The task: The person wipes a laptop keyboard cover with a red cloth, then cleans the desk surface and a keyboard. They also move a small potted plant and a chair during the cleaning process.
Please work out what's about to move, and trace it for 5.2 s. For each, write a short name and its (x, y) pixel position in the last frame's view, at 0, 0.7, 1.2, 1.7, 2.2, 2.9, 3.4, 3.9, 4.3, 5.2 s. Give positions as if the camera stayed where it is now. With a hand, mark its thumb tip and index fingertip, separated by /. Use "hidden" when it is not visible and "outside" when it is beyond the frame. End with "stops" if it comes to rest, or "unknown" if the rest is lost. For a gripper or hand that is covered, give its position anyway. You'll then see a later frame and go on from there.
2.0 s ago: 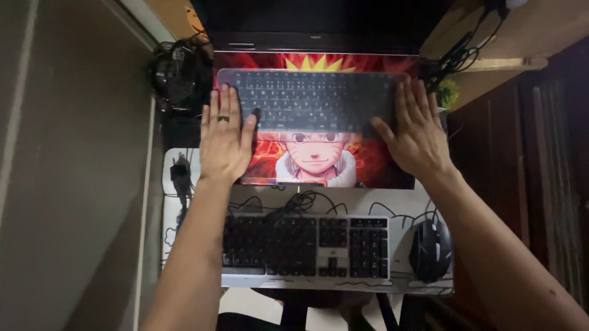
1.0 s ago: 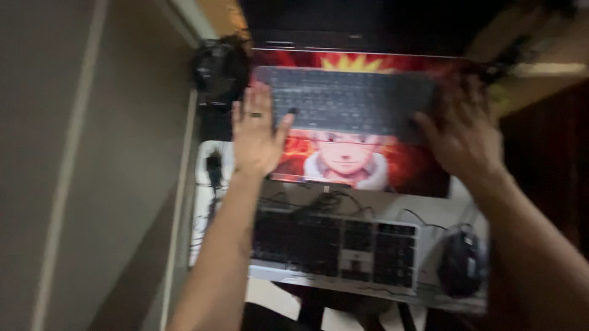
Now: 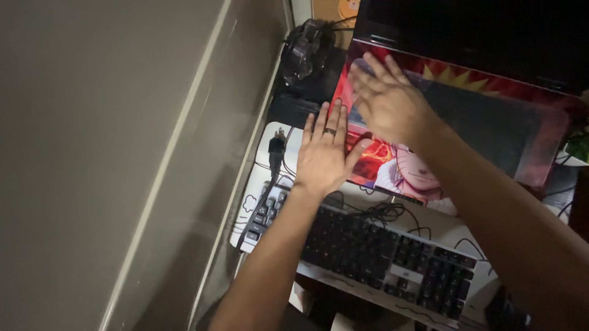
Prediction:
translucent keyboard cover: (455, 122) (452, 113) (445, 109) (444, 109) (443, 108) (445, 110) (446, 109) (444, 115) (455, 123) (457, 129)
left hand: (366, 144)/(341, 107) (362, 145)/(342, 113) (358, 144)/(336, 115) (359, 147)/(336, 113) (359, 147)/(336, 114) (359, 149)/(337, 118) (359, 151)/(336, 116) (359, 153)/(334, 115) (357, 167)/(362, 135) (374, 168)/(376, 135)
right hand: (358, 100)/(353, 78) (350, 118)/(344, 101) (354, 122)/(347, 106) (351, 121)/(342, 108) (360, 88)/(354, 80) (349, 127)/(343, 108) (361, 97)/(356, 87) (387, 109)/(385, 82) (363, 171)/(372, 137) (404, 186)/(415, 155)

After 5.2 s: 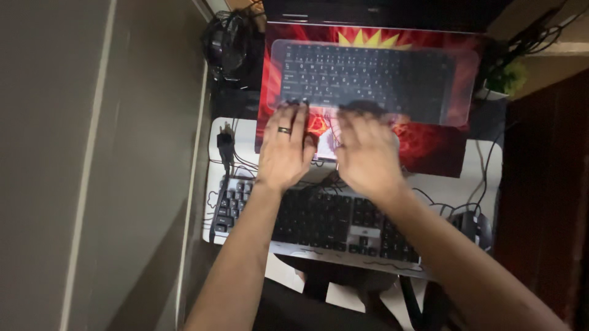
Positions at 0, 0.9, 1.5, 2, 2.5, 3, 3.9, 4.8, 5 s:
translucent keyboard cover: (372, 81) (368, 83) (387, 82) (393, 81) (401, 77) (399, 81) (390, 77) stops
left hand: (309, 137)/(302, 105) (323, 137)/(317, 109) (394, 147)/(392, 117) (417, 149)/(418, 116) (455, 150)/(453, 118) (483, 86)/(495, 60) (487, 98)/(491, 52) (487, 116)/(487, 49) (488, 117)/(487, 48)
right hand: (340, 147)/(342, 115) (397, 154)/(401, 124) (401, 151)/(406, 119) (486, 153)/(489, 118) (486, 154)/(489, 120) (506, 112)/(513, 99) (486, 90)/(484, 104) (488, 85)/(485, 106) (486, 85)/(482, 102)

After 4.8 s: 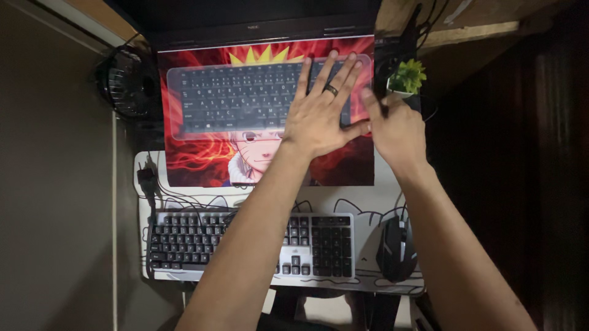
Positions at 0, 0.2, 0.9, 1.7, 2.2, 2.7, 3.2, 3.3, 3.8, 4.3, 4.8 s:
left hand: (371, 128)/(357, 60) (372, 129)/(356, 60) (372, 133)/(354, 57) (364, 130)/(353, 56) (368, 137)/(354, 59) (369, 136)/(348, 60) (363, 132)/(348, 57) (364, 132)/(349, 56) (365, 136)/(348, 58) (338, 90)/(357, 61) (342, 88)/(350, 55)
right hand: (370, 96)/(380, 113) (369, 95)/(378, 109) (362, 106)/(376, 114) (360, 101)/(362, 81) (364, 96)/(363, 76) (361, 92)/(359, 64) (355, 111)/(356, 91) (359, 112)/(360, 96) (364, 125)/(363, 111) (374, 104)/(369, 79) (356, 139)/(355, 109)

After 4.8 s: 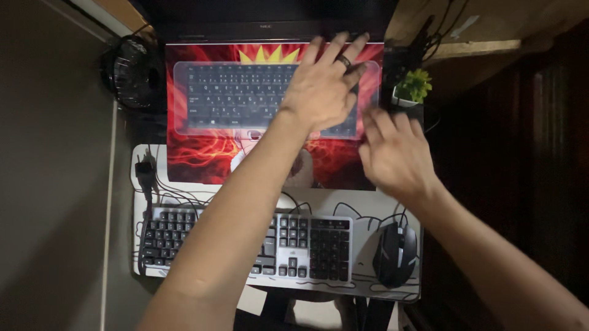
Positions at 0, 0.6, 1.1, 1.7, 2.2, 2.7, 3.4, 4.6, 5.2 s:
left hand: (353, 96)/(362, 65) (354, 95)/(363, 67) (366, 89)/(361, 67) (367, 132)/(359, 63) (364, 101)/(361, 60) (368, 106)/(359, 58) (365, 133)/(357, 52) (349, 167)/(347, 131) (351, 167)/(344, 131)
right hand: (365, 146)/(366, 117) (374, 132)/(372, 105) (363, 160)/(362, 130) (397, 148)/(394, 131) (363, 123)/(376, 126) (375, 116)/(382, 120) (378, 106)/(377, 122) (360, 152)/(362, 129) (354, 122)/(357, 99)

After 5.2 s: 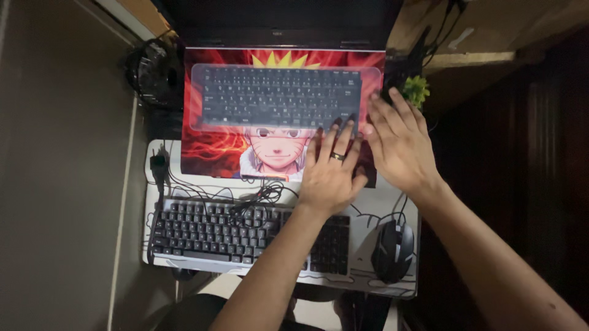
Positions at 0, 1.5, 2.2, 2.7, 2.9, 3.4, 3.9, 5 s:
right hand: (367, 128)/(370, 108) (360, 115)/(362, 97) (374, 100)/(374, 91) (378, 125)/(376, 105) (372, 124)/(369, 105) (371, 117)/(367, 96) (369, 106)/(368, 87) (368, 90)/(369, 73)

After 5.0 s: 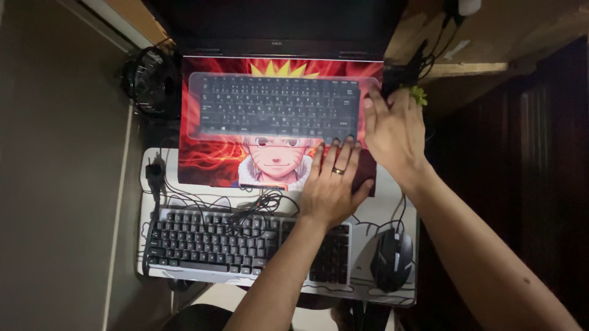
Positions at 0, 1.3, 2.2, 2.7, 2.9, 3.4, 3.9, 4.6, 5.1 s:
translucent keyboard cover: (283, 109) (279, 109) (282, 110) (282, 111) (281, 112) (282, 111) (279, 117) (272, 117) (270, 121)
left hand: (370, 183)/(355, 143) (369, 181)/(353, 142) (370, 181)/(355, 142) (370, 182)/(354, 143) (370, 182)/(354, 144) (370, 182)/(354, 143) (348, 185)/(326, 144) (234, 177)/(223, 145) (200, 171)/(179, 141)
right hand: (368, 101)/(369, 85) (366, 116)/(366, 101) (377, 144)/(377, 131) (379, 154)/(376, 137) (372, 164)/(364, 149) (378, 166)/(372, 147) (377, 200)/(369, 181) (248, 179)/(249, 160) (276, 178)/(284, 155)

